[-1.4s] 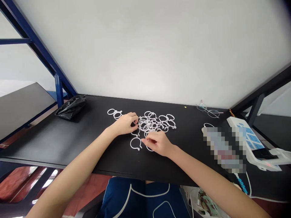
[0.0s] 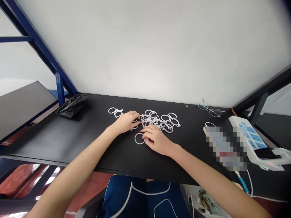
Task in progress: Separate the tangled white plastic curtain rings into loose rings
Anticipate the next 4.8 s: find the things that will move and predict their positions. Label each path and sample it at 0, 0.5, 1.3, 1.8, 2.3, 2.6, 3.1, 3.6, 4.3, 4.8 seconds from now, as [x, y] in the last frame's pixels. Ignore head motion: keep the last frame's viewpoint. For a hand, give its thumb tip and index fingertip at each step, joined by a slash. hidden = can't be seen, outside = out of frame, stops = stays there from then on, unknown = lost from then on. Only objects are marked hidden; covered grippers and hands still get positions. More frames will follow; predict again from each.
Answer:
white plastic curtain ring: hidden [138, 119] [137, 120] [137, 118] [137, 116] [138, 118] [138, 119] [137, 117] [137, 112] [135, 112]
left hand: [140, 121]/[139, 120] [136, 119]/[141, 120] [136, 122]/[139, 121] [139, 119]/[140, 120] [142, 117]/[140, 118] [143, 119]/[138, 120] [143, 119]/[135, 122] [143, 116]/[139, 120] [138, 108]/[139, 115] [137, 107]/[138, 113]
right hand: [146, 138]/[143, 141] [145, 137]/[142, 140] [145, 137]/[142, 139] [145, 136]/[140, 136] [146, 135]/[140, 133] [146, 135]/[140, 133] [146, 135]/[140, 134] [146, 135]/[140, 134] [146, 135]/[141, 136] [147, 133]/[142, 134]

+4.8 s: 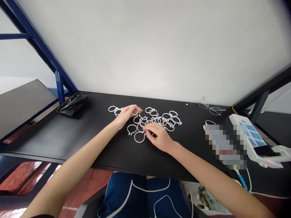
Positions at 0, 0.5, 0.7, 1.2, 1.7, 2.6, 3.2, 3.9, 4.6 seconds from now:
white plastic curtain ring: [135, 110] [139, 110] [140, 112] [139, 111] [141, 114] [144, 119] [143, 121] [141, 121] [140, 118]
left hand: [137, 105]/[138, 111] [143, 114]/[141, 115] [144, 118]/[141, 117] [143, 117]/[141, 116] [145, 120]/[142, 118] [148, 126]/[150, 116] [148, 129]/[151, 119] [148, 127]/[147, 122] [147, 120]/[145, 122]
right hand: [147, 131]/[142, 132] [148, 129]/[143, 129] [149, 129]/[143, 129] [150, 128]/[152, 130] [151, 126]/[156, 131] [148, 127]/[148, 125] [151, 125]/[149, 124] [153, 125]/[151, 122] [153, 126]/[150, 126]

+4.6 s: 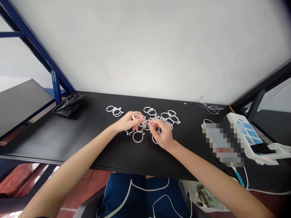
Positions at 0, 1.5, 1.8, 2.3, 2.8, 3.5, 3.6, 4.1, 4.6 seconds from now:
white plastic curtain ring: [138, 117] [139, 121] [137, 118] [114, 107] [111, 109] [107, 118] stops
left hand: [145, 120]/[143, 122] [147, 125]/[145, 125] [146, 123]/[143, 121] [118, 107]/[117, 108] [118, 107]/[116, 109] [134, 117]/[135, 116] [133, 116]/[134, 116] [133, 115]/[136, 118] [134, 115]/[136, 118]
right hand: [151, 125]/[148, 125] [146, 128]/[146, 131] [148, 126]/[148, 131] stops

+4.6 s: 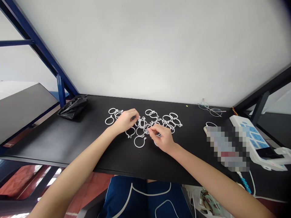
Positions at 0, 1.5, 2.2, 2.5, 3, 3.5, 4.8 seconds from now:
white plastic curtain ring: [136, 119] [136, 118] [135, 119] [136, 117] [136, 117] [137, 117] [143, 127]
left hand: [136, 118]/[138, 120] [134, 114]/[139, 115] [134, 116]/[138, 117] [135, 116]/[139, 115] [135, 117]/[138, 114] [138, 116]/[137, 116] [147, 122]/[138, 127]

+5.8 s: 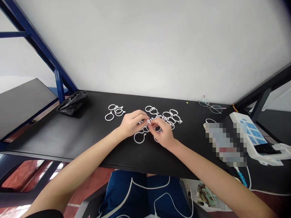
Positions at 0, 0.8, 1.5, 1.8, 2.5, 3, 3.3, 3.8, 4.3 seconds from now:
left hand: [147, 119]/[148, 120] [147, 120]/[138, 127] [146, 120]/[138, 128] [147, 120]/[138, 128] [147, 120]/[139, 128] [147, 120]/[139, 128] [147, 120]/[138, 128] [148, 123]/[149, 118] [151, 124]/[154, 114]

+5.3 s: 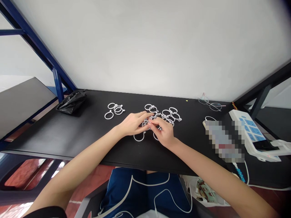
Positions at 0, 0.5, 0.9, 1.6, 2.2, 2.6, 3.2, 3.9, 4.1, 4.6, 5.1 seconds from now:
white plastic curtain ring: [150, 121] [150, 123] [151, 123] [151, 122] [150, 123] [149, 123] [149, 121] [126, 108] stops
left hand: [150, 125]/[153, 115] [154, 132]/[149, 122] [152, 129]/[142, 128] [153, 127]/[143, 128] [153, 128]/[142, 129] [154, 129]/[145, 129] [153, 126]/[146, 129] [134, 110]/[125, 110] [132, 111]/[122, 110] [132, 109]/[125, 107] [132, 122]/[137, 119]
right hand: [151, 124]/[148, 124] [153, 122]/[151, 124] [153, 122]/[155, 127] [154, 120]/[156, 126] [153, 120]/[157, 127] [153, 120]/[156, 127] [154, 119]/[157, 128] [152, 123]/[153, 126] [151, 124]/[153, 126] [150, 124]/[151, 125] [150, 124]/[149, 125]

